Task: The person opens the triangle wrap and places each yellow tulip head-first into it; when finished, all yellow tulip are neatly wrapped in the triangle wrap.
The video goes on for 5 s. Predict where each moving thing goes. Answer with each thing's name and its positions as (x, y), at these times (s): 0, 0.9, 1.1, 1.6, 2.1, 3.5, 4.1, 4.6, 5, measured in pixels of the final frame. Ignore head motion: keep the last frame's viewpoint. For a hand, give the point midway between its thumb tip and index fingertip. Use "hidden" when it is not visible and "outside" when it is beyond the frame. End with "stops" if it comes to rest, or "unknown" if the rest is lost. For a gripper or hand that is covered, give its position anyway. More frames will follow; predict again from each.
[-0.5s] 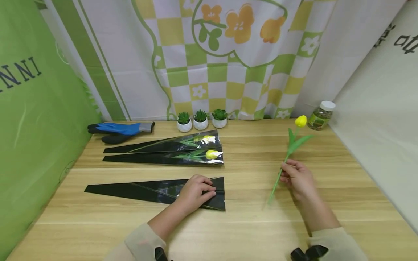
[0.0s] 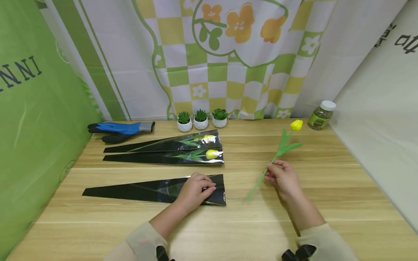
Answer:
yellow tulip with green stem: (276, 157) (268, 160) (262, 162) (253, 168) (251, 170) (249, 173) (246, 180) (228, 185) (219, 186)
right hand: (271, 163) (261, 164) (256, 166) (245, 172) (243, 175) (259, 168) (256, 180) (239, 186) (230, 187)

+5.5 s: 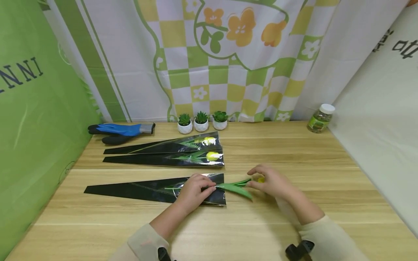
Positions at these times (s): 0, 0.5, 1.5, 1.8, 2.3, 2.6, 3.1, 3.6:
yellow tulip with green stem: (219, 186) (219, 186) (203, 184) (195, 184) (183, 185) (180, 184) (176, 185) (175, 185)
right hand: (249, 179) (263, 181) (248, 181) (240, 181) (231, 182) (232, 181) (228, 182) (227, 182)

